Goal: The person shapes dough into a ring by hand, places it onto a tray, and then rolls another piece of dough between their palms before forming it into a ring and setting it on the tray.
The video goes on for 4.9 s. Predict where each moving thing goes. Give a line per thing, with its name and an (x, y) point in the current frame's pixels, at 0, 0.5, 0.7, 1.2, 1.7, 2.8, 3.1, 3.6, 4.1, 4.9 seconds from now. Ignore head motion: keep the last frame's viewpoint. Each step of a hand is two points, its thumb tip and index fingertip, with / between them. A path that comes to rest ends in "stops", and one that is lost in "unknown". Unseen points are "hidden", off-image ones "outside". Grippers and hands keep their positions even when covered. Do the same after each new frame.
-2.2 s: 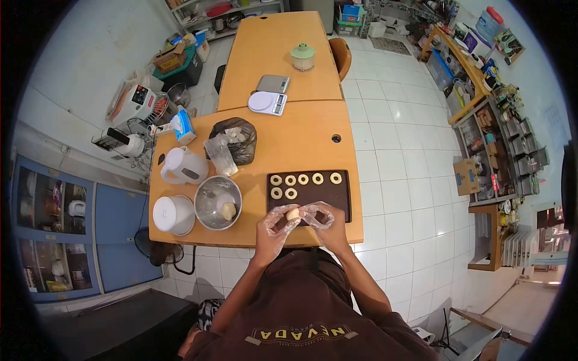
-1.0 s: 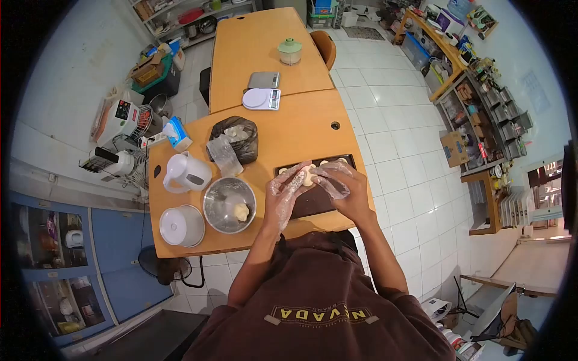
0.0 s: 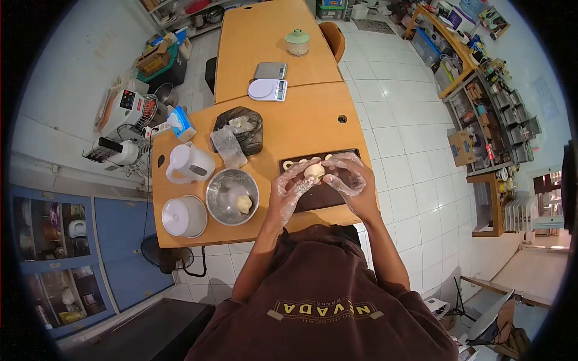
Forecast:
small piece of pale dough: (314, 171) (313, 171) (314, 170) (317, 172) (318, 176) (324, 183) (322, 181) (321, 181) (326, 180) (325, 185)
left hand: (311, 178)/(315, 162) (312, 175)/(316, 158) (315, 175)/(317, 157) (313, 178)/(315, 158) (312, 175)/(316, 164) (318, 179)/(328, 171) (319, 181)/(325, 170) (321, 185)/(326, 171) (323, 183)/(329, 166) (308, 172)/(324, 169)
right hand: (325, 178)/(326, 166) (318, 180)/(321, 163) (319, 176)/(321, 163) (320, 176)/(322, 163) (323, 182)/(324, 168) (335, 184)/(336, 174) (334, 185)/(335, 174) (332, 185)/(334, 176) (334, 184)/(335, 174) (326, 189)/(328, 178)

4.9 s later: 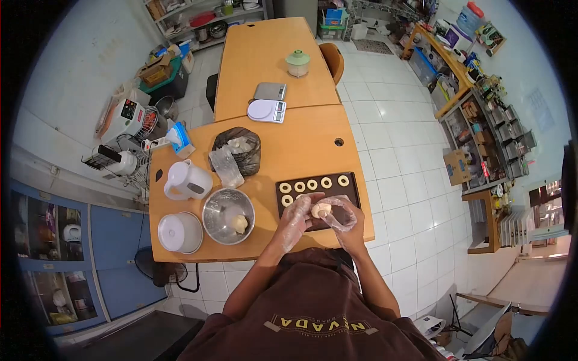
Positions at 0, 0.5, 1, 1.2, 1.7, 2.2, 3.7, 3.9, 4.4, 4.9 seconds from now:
small piece of pale dough: (321, 210) (302, 210) (305, 211) (307, 212) (312, 214) (309, 216) (319, 220) hidden hidden hidden
left hand: (305, 198)/(320, 195) (290, 184)/(312, 180) (285, 196)/(297, 165) (273, 199)/(294, 156) (274, 216)/(286, 160) (265, 214)/(280, 158) (271, 207)/(290, 153) (278, 201)/(295, 162) (281, 188)/(293, 161) (278, 204)/(293, 159)
right hand: (321, 215)/(323, 204) (306, 215)/(306, 196) (300, 202)/(292, 166) (310, 193)/(302, 157) (317, 188)/(308, 152) (313, 197)/(305, 158) (326, 205)/(312, 166) (315, 219)/(302, 174) (301, 213)/(294, 179) (300, 208)/(300, 168)

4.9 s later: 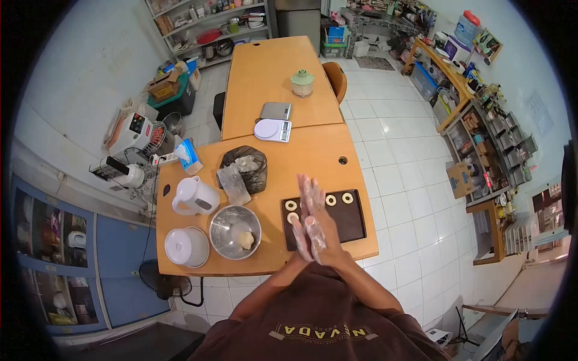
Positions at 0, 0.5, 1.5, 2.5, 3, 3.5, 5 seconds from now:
left hand: (286, 220)/(299, 178) (287, 212)/(317, 186) (312, 207)/(321, 197) (322, 224)/(322, 207) stops
right hand: (306, 223)/(306, 186) (303, 217)/(304, 180) (328, 218)/(329, 203) (329, 222)/(331, 210) stops

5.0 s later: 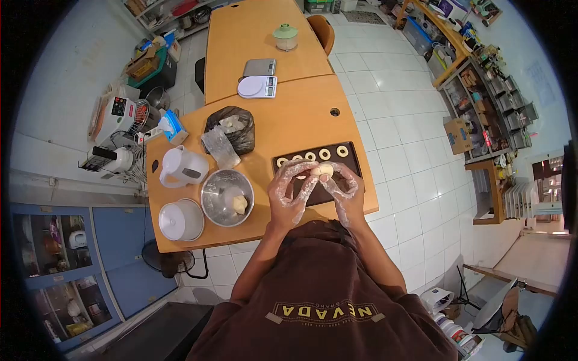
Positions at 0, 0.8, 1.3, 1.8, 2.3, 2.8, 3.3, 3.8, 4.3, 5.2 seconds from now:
small piece of pale dough: (323, 171) (313, 178) (313, 181) (313, 181) (310, 178) (312, 176) (314, 177) (317, 176) (316, 176) (322, 174)
right hand: (319, 180)/(319, 167) (325, 181)/(328, 170) (327, 184)/(330, 172) (329, 184)/(329, 171) (325, 178)/(328, 170) (324, 177)/(327, 170) (321, 175)/(322, 166) (321, 177)/(322, 167) (322, 178)/(321, 167) (324, 180)/(327, 165)

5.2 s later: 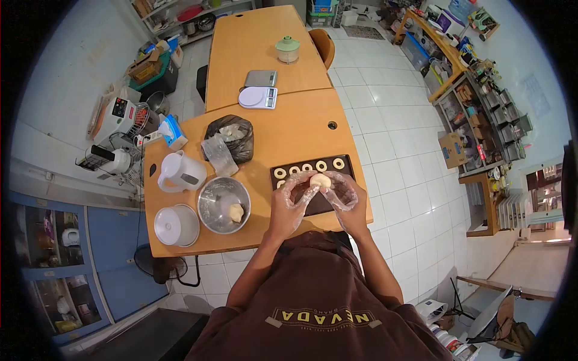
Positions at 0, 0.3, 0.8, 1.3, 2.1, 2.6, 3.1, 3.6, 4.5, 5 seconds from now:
small piece of pale dough: (321, 182) (323, 181) (320, 175) (331, 165) (331, 178) (320, 174) (327, 174) (340, 172) (328, 173) (324, 176)
left hand: (314, 190)/(313, 173) (318, 189)/(318, 173) (318, 182)/(318, 167) (326, 171)/(325, 157) (328, 186)/(325, 172) (315, 182)/(313, 168) (323, 178)/(323, 165) (334, 179)/(332, 165) (323, 180)/(321, 169) (319, 183)/(317, 171)
right hand: (323, 188)/(326, 174) (323, 185)/(327, 174) (323, 179)/(326, 169) (335, 170)/(337, 160) (331, 184)/(332, 168) (321, 180)/(325, 158) (327, 179)/(332, 158) (341, 178)/(346, 155) (329, 180)/(336, 155) (326, 180)/(333, 156)

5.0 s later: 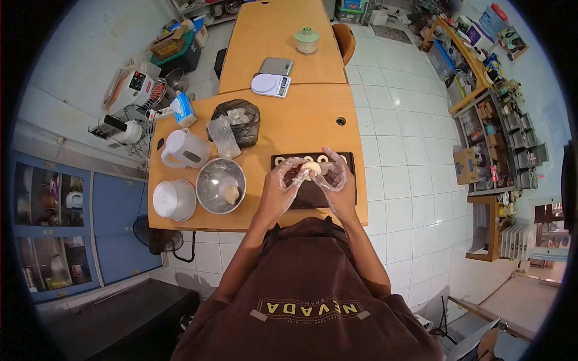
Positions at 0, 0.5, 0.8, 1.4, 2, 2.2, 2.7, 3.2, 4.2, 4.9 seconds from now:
small piece of pale dough: (311, 169) (311, 170) (313, 171) (310, 172) (308, 174) (308, 171) (300, 165) (289, 172) (299, 173) (311, 170)
left hand: (305, 175)/(305, 163) (307, 175)/(306, 163) (307, 176)/(306, 164) (305, 176)/(303, 164) (304, 177)/(304, 165) (302, 174)/(304, 162) (296, 172)/(296, 160) (285, 180)/(285, 162) (292, 180)/(291, 167) (303, 172)/(304, 162)
right hand: (312, 174)/(323, 150) (313, 176)/(319, 153) (315, 175)/(321, 152) (311, 176)/(317, 155) (311, 177)/(318, 155) (311, 175)/(319, 156) (303, 170)/(316, 148) (291, 177)/(298, 157) (300, 176)/(305, 159) (316, 176)/(318, 159)

